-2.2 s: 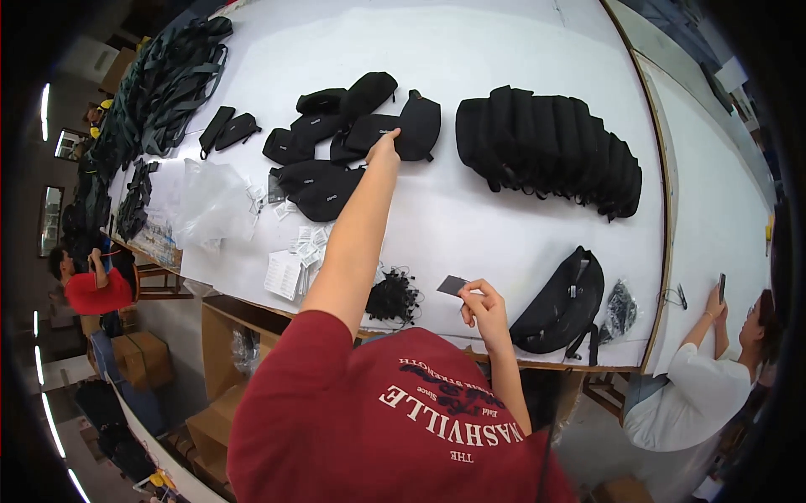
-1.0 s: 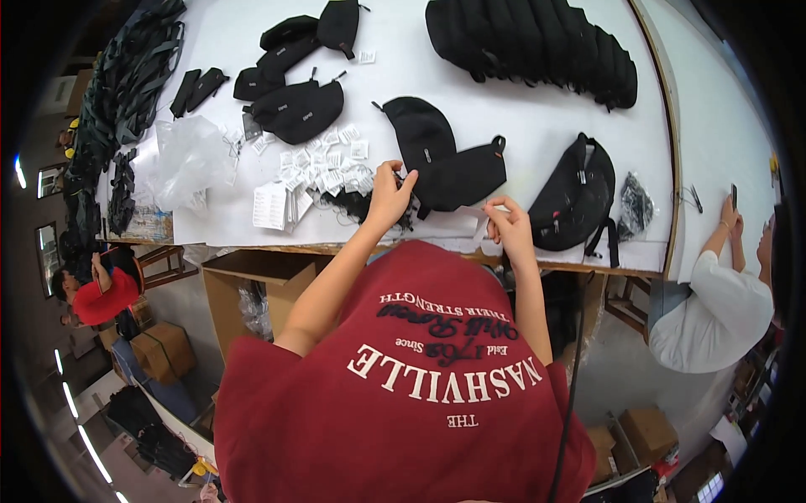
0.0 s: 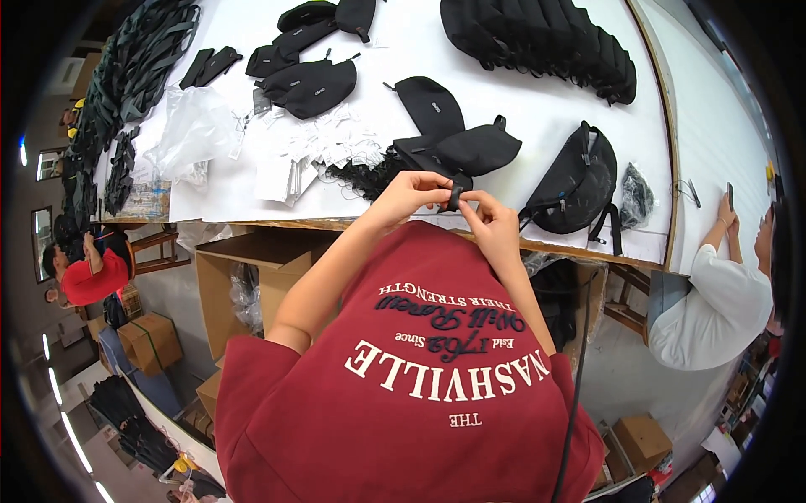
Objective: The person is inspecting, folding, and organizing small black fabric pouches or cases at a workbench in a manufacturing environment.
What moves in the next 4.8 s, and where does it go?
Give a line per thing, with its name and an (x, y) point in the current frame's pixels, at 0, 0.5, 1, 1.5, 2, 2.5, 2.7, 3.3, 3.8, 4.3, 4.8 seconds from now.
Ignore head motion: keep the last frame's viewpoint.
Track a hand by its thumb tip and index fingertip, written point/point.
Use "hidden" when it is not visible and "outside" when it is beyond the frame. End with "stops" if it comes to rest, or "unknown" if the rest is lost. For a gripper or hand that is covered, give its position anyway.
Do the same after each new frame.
black zippered pouch: (426, 157) (440, 199) (431, 194) (434, 194) (436, 195) (432, 193) (429, 197) (439, 198) (449, 203) (455, 205) (447, 211)
black and white hang tag: (461, 212) (436, 225) (424, 230) (432, 224) hidden hidden hidden (429, 226) (448, 220) (463, 251) (462, 255)
left hand: (449, 195)/(453, 190) (449, 210)/(441, 179) (435, 203)/(425, 151) (424, 202)/(422, 200) (433, 218)/(441, 218) (441, 221)/(439, 219) (427, 203)/(428, 202) (410, 198)/(403, 209) (433, 208)/(435, 215) (455, 214)/(455, 216) (463, 221)/(466, 213)
right hand: (462, 205)/(463, 201) (460, 209)/(450, 207) (446, 224)/(438, 225) (456, 221)/(447, 220) (449, 228)/(450, 222) (456, 232)/(460, 228) (460, 216)/(457, 218) (454, 229)/(458, 229) (476, 220)/(471, 213) (469, 219)/(466, 208) (468, 224)/(471, 213)

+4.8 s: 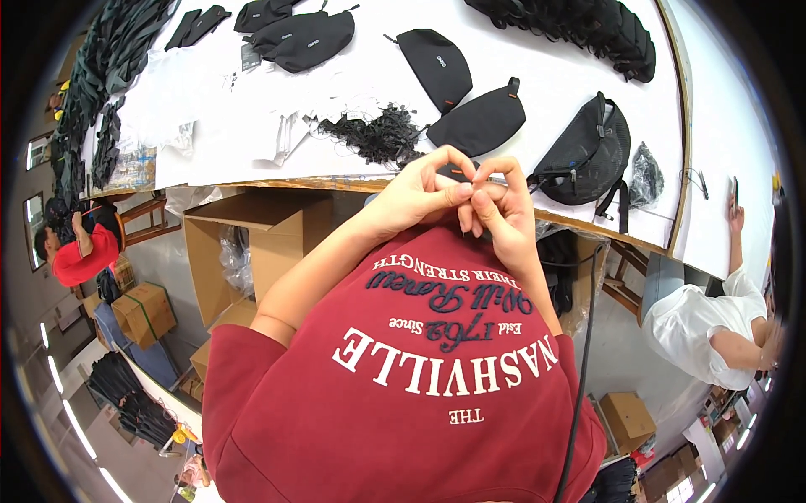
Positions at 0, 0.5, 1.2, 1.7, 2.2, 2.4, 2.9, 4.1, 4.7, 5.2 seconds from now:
black zippered pouch: (453, 174) (446, 173) (453, 201) (447, 175) (444, 153) (454, 142) (431, 144) (452, 184) (454, 198) (450, 186)
black and white hang tag: (469, 223) (468, 228) (467, 245) (499, 207) (509, 205) (483, 213) (465, 188) (585, 85) hidden hidden
left hand: (472, 185)/(474, 177) (461, 185)/(461, 179) (458, 201)/(470, 180) (451, 188)/(458, 173) (419, 167)/(417, 161) (420, 156)/(412, 151) (419, 152)/(414, 146) (433, 199)/(430, 185) (447, 195)/(449, 179) (370, 83)/(348, 79)
right hand: (476, 189)/(480, 177) (489, 188)/(484, 180) (498, 227)/(486, 221) (582, 221)/(578, 218) (593, 207)/(574, 191) (492, 212)/(508, 144) (458, 203)/(494, 139) (592, 90)/(575, 98) (480, 174)/(494, 182) (481, 211)/(491, 194)

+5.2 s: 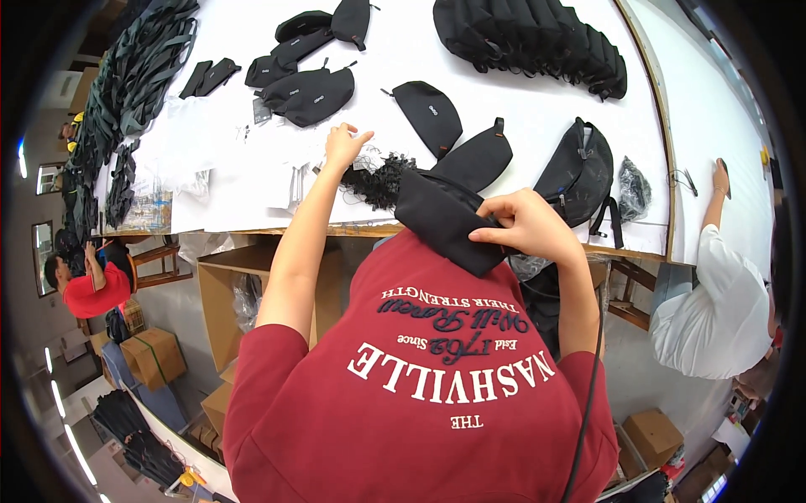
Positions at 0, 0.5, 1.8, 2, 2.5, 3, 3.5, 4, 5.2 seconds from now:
black zippered pouch: (448, 221) (466, 161) (413, 125) (406, 124) (467, 170) (425, 133) (419, 130) (418, 131) (441, 189)
left hand: (371, 135)/(351, 133) (439, 114)/(435, 102) (425, 144)/(427, 127) (416, 136)/(416, 116) (473, 181)/(474, 157) (419, 125)/(434, 124) (413, 121)/(429, 117) (416, 120)/(427, 118) (378, 165)/(373, 158)
right hand: (478, 241)/(486, 225) (497, 207)/(500, 197) (469, 163)/(472, 164) (508, 149)/(507, 163) (519, 107)/(522, 97) (467, 200)/(469, 188) (457, 213)/(463, 204) (473, 202)/(486, 179) (515, 171)/(523, 167)

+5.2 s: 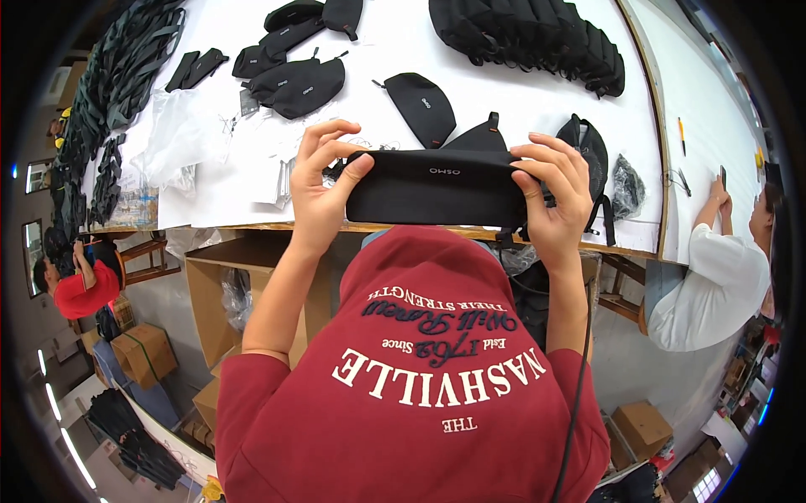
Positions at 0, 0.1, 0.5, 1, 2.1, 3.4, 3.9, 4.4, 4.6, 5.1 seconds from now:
black zippered pouch: (436, 187) (437, 192) (418, 223) (421, 251) (559, 123) (498, 90) (500, 122) (471, 109) stops
left hand: (371, 162)/(366, 154) (369, 164)/(363, 159) (383, 196)/(392, 175) (409, 255)/(416, 243) (360, 199)/(361, 193) (337, 191)/(321, 175) (359, 191)/(352, 178) (341, 175)/(338, 174) (351, 181)/(341, 171) (338, 157)/(331, 159)
right hand: (513, 171)/(521, 167) (514, 174)/(522, 171) (466, 243)/(465, 224) (467, 252)/(463, 238) (574, 143)/(567, 147) (492, 135)/(513, 136) (485, 180)/(503, 169) (488, 132)/(497, 116) (486, 132)/(493, 116) (503, 143)/(510, 130)

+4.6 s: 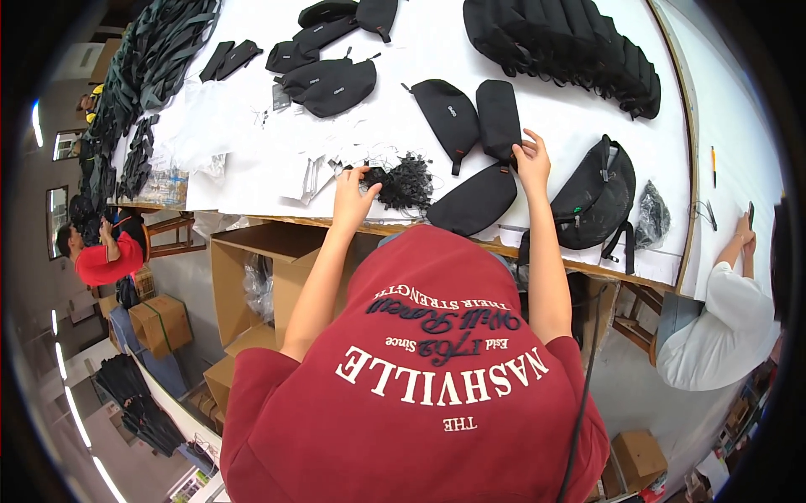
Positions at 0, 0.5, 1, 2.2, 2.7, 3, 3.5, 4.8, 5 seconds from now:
black zippered pouch: (447, 116) (447, 116) (447, 116) (447, 116) (447, 116) (447, 116) (447, 116) (448, 120) (463, 153)
black and white hang tag: hidden hidden hidden hidden (343, 172) (412, 214) (418, 219) (494, 189) (491, 193)
thin black tag string: hidden (371, 159) (418, 160) (477, 183) (449, 197) (438, 198) (452, 202) (506, 187) (502, 187)
left hand: (376, 183)/(368, 173) (366, 159)/(359, 160) (408, 165)/(405, 163) (311, 173)/(275, 154) (343, 174)/(334, 165) (407, 217)/(409, 202) (417, 224)/(434, 204) (462, 164)/(456, 164) (468, 177)/(470, 179)
right hand: (515, 146)/(524, 130) (530, 159)/(539, 147) (428, 170)/(425, 164) (475, 181)/(467, 197) (451, 202)/(452, 209) (439, 210)/(445, 213) (453, 207)/(460, 200) (510, 193)/(506, 191) (484, 192)/(484, 192)

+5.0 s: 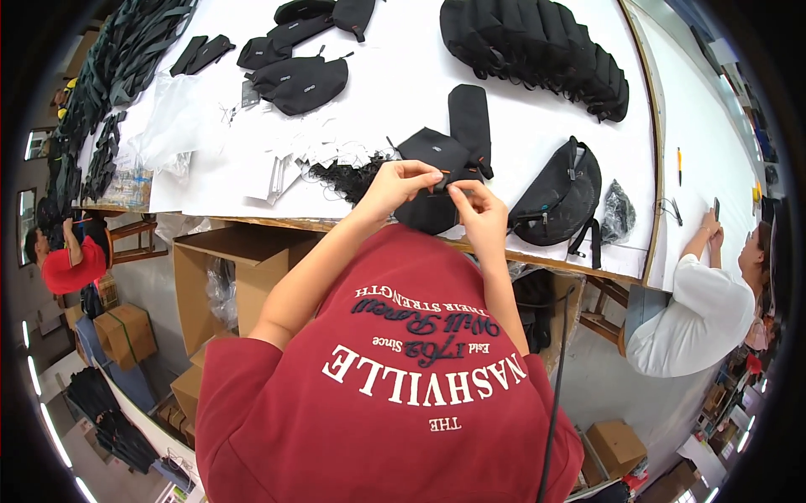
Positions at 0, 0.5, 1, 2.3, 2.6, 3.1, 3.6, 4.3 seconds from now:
black zippered pouch: (433, 152) (434, 158) (436, 161) (421, 168) (431, 160) (430, 193) (421, 196) (414, 200)
black and white hang tag: (462, 191) (456, 199) (450, 209) hidden (473, 253) (469, 249) hidden hidden
thin black tag string: (473, 185) (463, 184) (453, 183) hidden hidden hidden hidden hidden
left hand: (438, 176)/(439, 178) (432, 188)/(435, 183) (436, 176)/(435, 178) (462, 261)/(457, 253) (446, 221)/(446, 204) (421, 212)/(432, 197) (408, 212)/(422, 203) (385, 229)/(390, 214)
right hand: (454, 190)/(453, 191) (443, 198)/(442, 193) (468, 183)/(468, 177) (410, 210)/(411, 176) (445, 179)/(449, 171) (452, 193)/(452, 185) (443, 194)/(444, 184) (461, 174)/(436, 160)

